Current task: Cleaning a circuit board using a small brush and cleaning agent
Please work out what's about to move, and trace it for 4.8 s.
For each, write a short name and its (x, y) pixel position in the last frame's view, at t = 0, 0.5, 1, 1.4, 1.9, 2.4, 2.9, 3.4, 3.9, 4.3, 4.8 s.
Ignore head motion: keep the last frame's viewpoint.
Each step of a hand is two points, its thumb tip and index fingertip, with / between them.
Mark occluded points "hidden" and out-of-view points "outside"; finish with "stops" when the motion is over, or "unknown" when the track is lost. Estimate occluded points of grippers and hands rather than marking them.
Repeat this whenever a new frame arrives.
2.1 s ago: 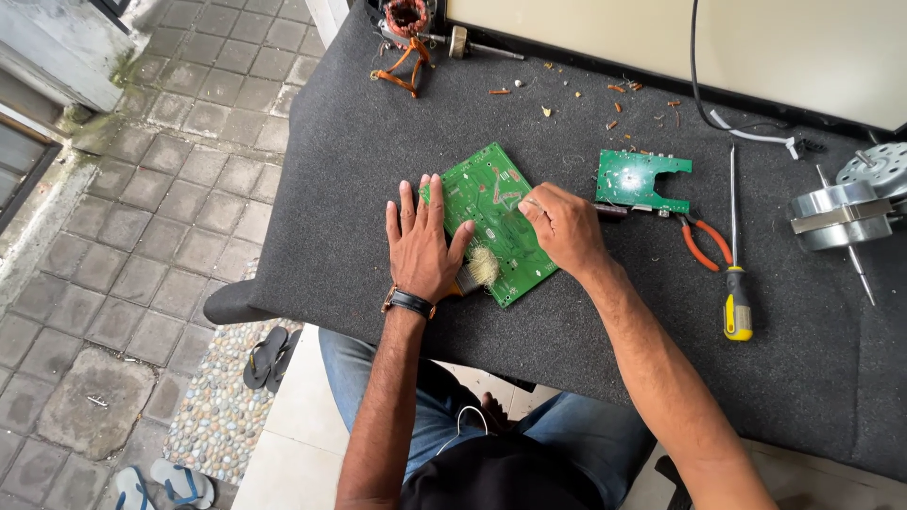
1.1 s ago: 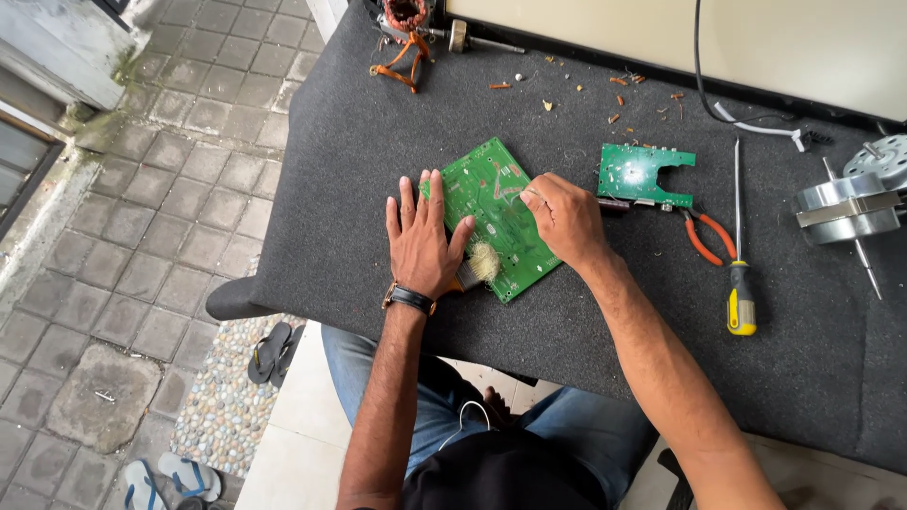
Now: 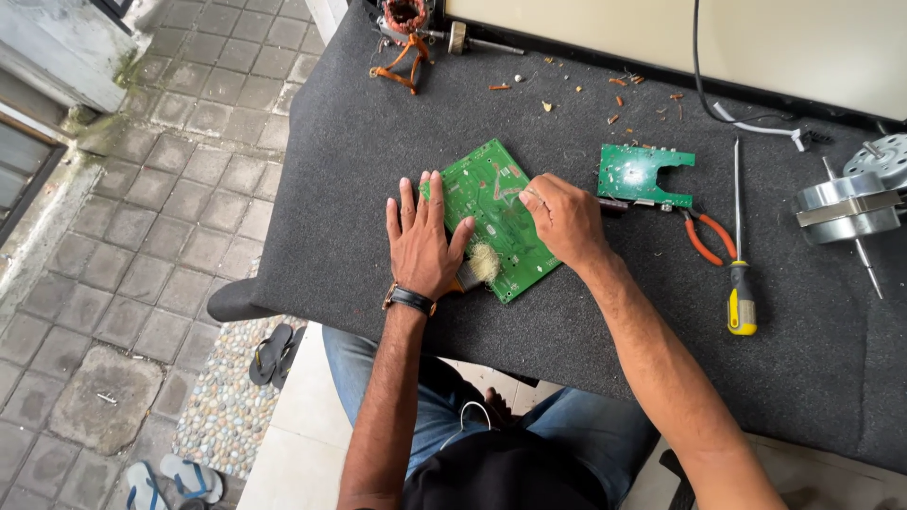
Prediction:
small brush with orange handle: (468, 276) (468, 276) (468, 276) (468, 276) (456, 277) (504, 210) (506, 207) (412, 219) (379, 278) stops
small metal scraper blade: (533, 194) (532, 193) (530, 197) (557, 184) (559, 180) (572, 167) (566, 176) (544, 187) (532, 186) (527, 191) (533, 202)
left hand: (474, 221)/(436, 175) (474, 222)/(437, 176) (473, 222)/(435, 175) (470, 224)/(431, 179) (456, 288)/(453, 276) (490, 219)/(503, 221) (501, 217)/(494, 216) (417, 215)/(396, 220) (480, 199)/(451, 165) stops
right hand: (524, 192)/(531, 201) (525, 191)/(531, 201) (524, 198)/(526, 203) (543, 175)/(542, 185) (543, 180)/(547, 183) (561, 170)/(560, 167) (550, 180)/(551, 175) (530, 189)/(528, 189) (526, 192)/(520, 187) (533, 190)/(532, 183) (523, 198)/(522, 190)

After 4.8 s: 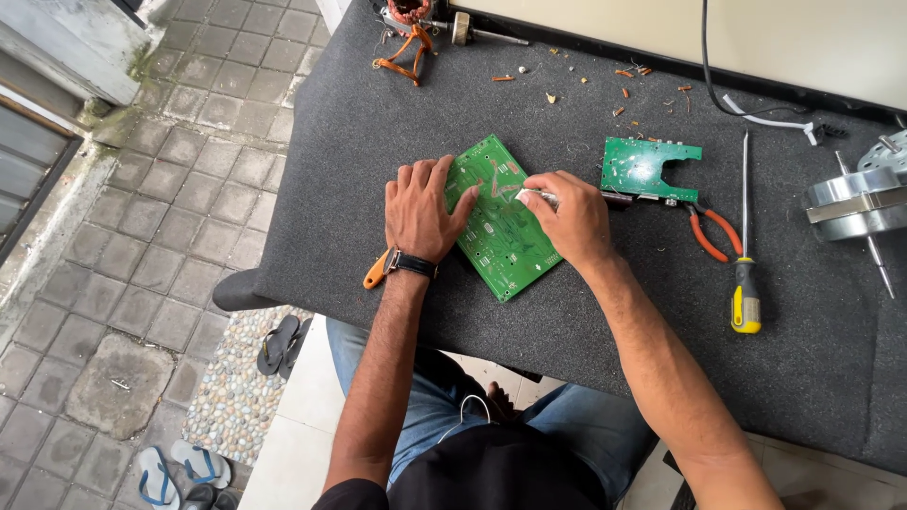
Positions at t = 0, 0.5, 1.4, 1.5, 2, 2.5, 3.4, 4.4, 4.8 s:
right hand: (524, 192)/(523, 183) (522, 188)/(531, 190) (521, 194)/(527, 197) stops

